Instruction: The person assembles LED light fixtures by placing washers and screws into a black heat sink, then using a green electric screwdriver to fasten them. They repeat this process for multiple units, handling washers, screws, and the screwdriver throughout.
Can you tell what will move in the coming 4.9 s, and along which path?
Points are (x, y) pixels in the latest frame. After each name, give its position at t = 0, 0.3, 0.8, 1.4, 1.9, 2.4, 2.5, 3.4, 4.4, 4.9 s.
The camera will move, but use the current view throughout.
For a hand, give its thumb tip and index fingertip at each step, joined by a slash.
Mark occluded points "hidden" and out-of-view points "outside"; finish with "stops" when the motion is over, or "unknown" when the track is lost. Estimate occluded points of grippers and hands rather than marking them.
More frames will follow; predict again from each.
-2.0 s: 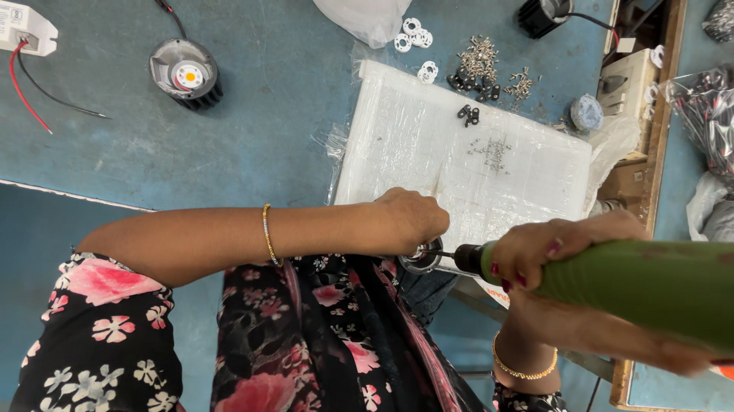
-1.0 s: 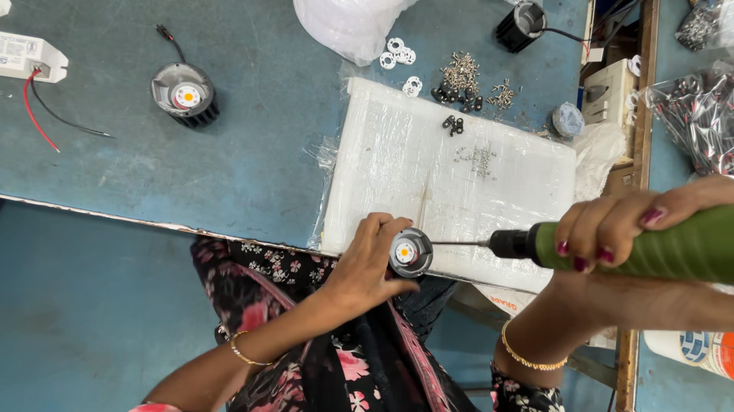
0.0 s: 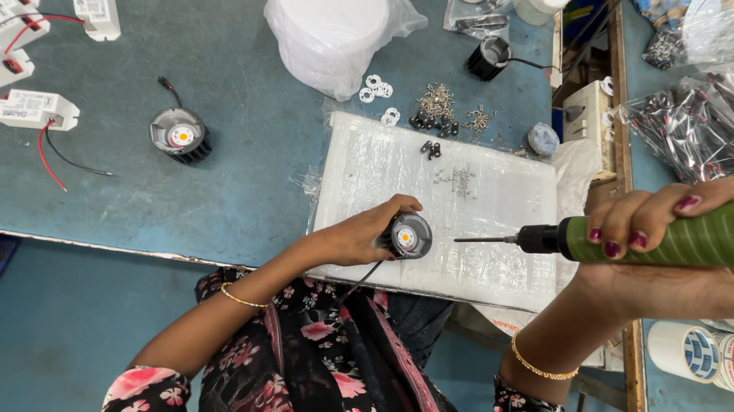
green electric screwdriver: (619, 238) (643, 245) (664, 254) (659, 239) (636, 214) (626, 218) (627, 217) (596, 219) (562, 221) (547, 215)
small silver screw: hidden hidden hidden (464, 183) (441, 239) (444, 238) (444, 237) (435, 234) (423, 224) (415, 223)
left hand: (397, 265)/(418, 209) (419, 130)/(426, 94) (452, 99)/(456, 98) (464, 184)/(451, 177) (434, 239)/(450, 209) (439, 244)/(458, 210) (439, 244)/(458, 210) (410, 273)/(414, 232) (403, 264)/(410, 237) (400, 264)/(408, 237)
right hand: outside/(672, 229) outside/(690, 237) outside/(674, 256) outside/(718, 228) outside/(705, 197) outside/(674, 202) outside/(670, 202) outside/(629, 202) (684, 262)/(575, 208) (661, 259)/(545, 201)

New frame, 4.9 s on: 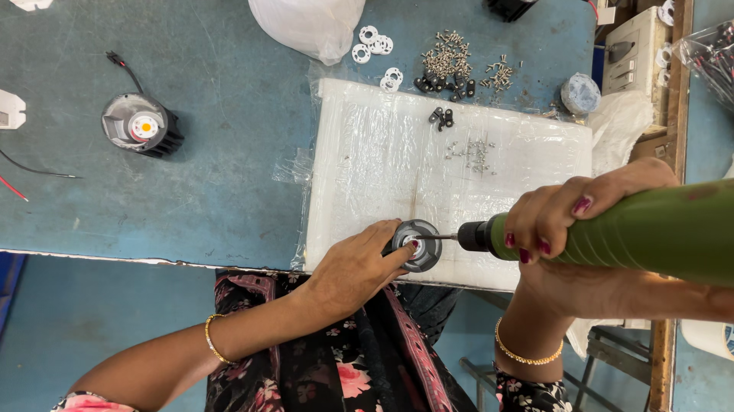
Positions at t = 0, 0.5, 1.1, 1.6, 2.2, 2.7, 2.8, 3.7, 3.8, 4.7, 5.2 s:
green electric screwdriver: (591, 233) (565, 234) (552, 257) (590, 311) (550, 288) (496, 298) (460, 310) (456, 363) (494, 362) (541, 267) (541, 267)
black heat sink with LED and cable: (414, 245) (411, 246) (408, 251) (404, 259) (399, 255) (397, 253) (397, 253) (391, 259) (392, 262) (402, 251) (393, 253)
left hand: (403, 274)/(412, 244) (399, 275)/(407, 243) (398, 280)/(405, 248) (397, 290)/(395, 243) (408, 285)/(389, 223) (407, 280)/(385, 226) (406, 279)/(382, 225) (401, 284)/(378, 235) (402, 286)/(379, 238) (390, 284)/(396, 219) (401, 285)/(394, 209)
right hand: outside/(588, 213) outside/(550, 214) outside/(533, 220) outside/(619, 243) outside/(571, 260) (701, 386)/(568, 248) (617, 347)/(560, 251) (526, 256)/(569, 255) (581, 250)/(620, 250) (406, 259)/(414, 221) (410, 238)/(410, 221)

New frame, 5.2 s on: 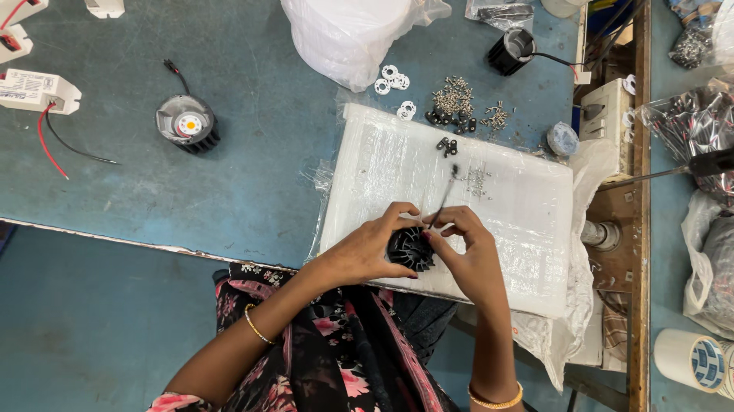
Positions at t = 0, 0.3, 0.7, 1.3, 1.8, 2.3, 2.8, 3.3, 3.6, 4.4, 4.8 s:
small black plastic cable clip: hidden hidden hidden hidden hidden hidden hidden hidden (433, 114) (424, 191) (419, 205)
left hand: (415, 280)/(413, 212) (414, 279)/(410, 213) (411, 275)/(417, 227) (406, 274)/(410, 244) (400, 270)/(409, 240) (399, 268)/(408, 241) (401, 269)/(409, 241) (400, 272)/(412, 242) (402, 274)/(416, 242) (413, 195)/(418, 186) (411, 202)/(414, 199)
right hand: (427, 235)/(428, 221) (425, 243)/(428, 233) (425, 249)/(424, 234) (413, 271)/(418, 264) (405, 283)/(407, 290) (402, 285)/(403, 287) (394, 285)/(393, 281) (448, 133)/(445, 122) (430, 117)/(428, 106) (434, 199)/(430, 189) (429, 213)/(426, 205)

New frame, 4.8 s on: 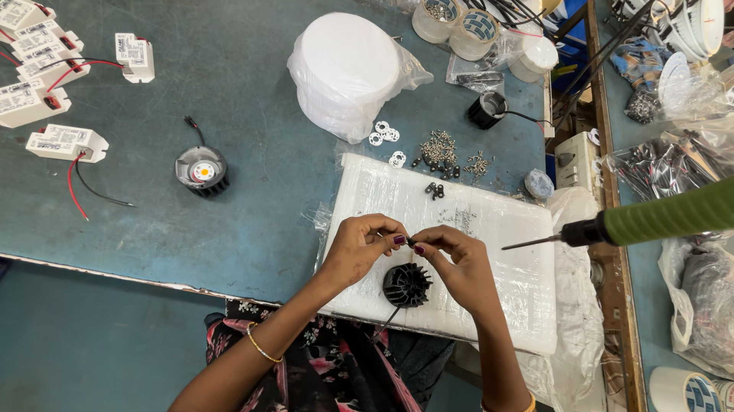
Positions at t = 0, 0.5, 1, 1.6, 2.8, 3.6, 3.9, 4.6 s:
small black plastic cable clip: (409, 241) (414, 230) (420, 233) (427, 234) (409, 219) (427, 237) (429, 234) (411, 224)
left hand: (402, 239)/(405, 236) (404, 229)/(407, 226) (410, 232)/(415, 229) (424, 240)/(427, 226) (401, 220)/(406, 212) (418, 240)/(421, 230) (420, 236)/(422, 228) (406, 223)/(406, 218)
right hand: (419, 248)/(416, 241) (425, 235)/(419, 227) (429, 236)/(426, 231) (433, 243)/(435, 232) (465, 187)/(464, 177) (433, 241)/(427, 238) (438, 238)/(433, 231) (437, 220)/(444, 199)

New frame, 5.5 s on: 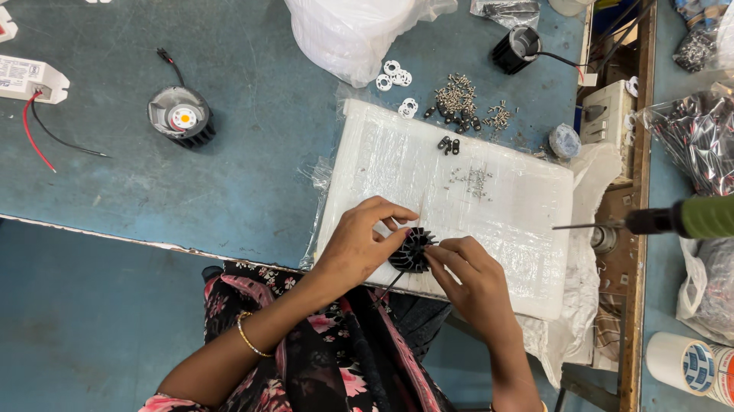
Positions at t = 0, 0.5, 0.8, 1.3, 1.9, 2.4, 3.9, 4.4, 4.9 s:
left hand: (406, 232)/(414, 220) (414, 250)/(416, 246) (417, 249)/(418, 246) (417, 243)/(423, 241) (419, 247)/(427, 248) (422, 239)/(421, 247) (419, 243)/(420, 245) (415, 245)/(417, 243) (410, 249)/(410, 243)
right hand: (430, 259)/(430, 247) (428, 265)/(425, 251) (431, 267)/(426, 253) (466, 219)/(463, 210) (508, 129)/(507, 124) (505, 124)/(509, 123) (439, 256)/(440, 245) (431, 261)/(429, 248) (436, 274)/(435, 249)

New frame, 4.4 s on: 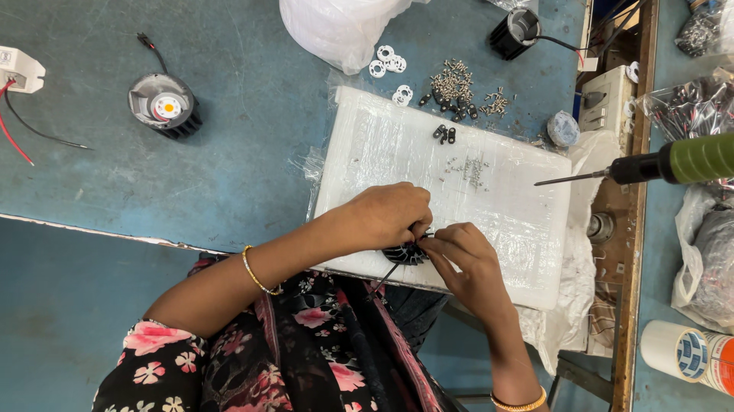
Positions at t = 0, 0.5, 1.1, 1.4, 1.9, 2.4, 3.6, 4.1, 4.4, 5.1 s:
black heat sink with LED and cable: (407, 246) (404, 244) (400, 237) (402, 237) (400, 238) (403, 245) (403, 242) (395, 239) stops
left hand: (409, 238)/(411, 235) (404, 242)/(403, 236) (401, 258)/(399, 240) (402, 250)/(399, 242) (406, 232)/(403, 220) (405, 241)/(402, 232) (404, 239)/(398, 233) (401, 235)/(393, 231) (399, 234)/(392, 231) (396, 237)/(388, 235)
right hand: (425, 254)/(423, 241) (430, 267)/(429, 242) (420, 260)/(424, 230) (412, 265)/(411, 240) (389, 266)/(408, 244) (411, 274)/(415, 250) (471, 156)/(474, 150) (413, 253)/(412, 237) (409, 252)/(407, 233) (420, 259)/(410, 241)

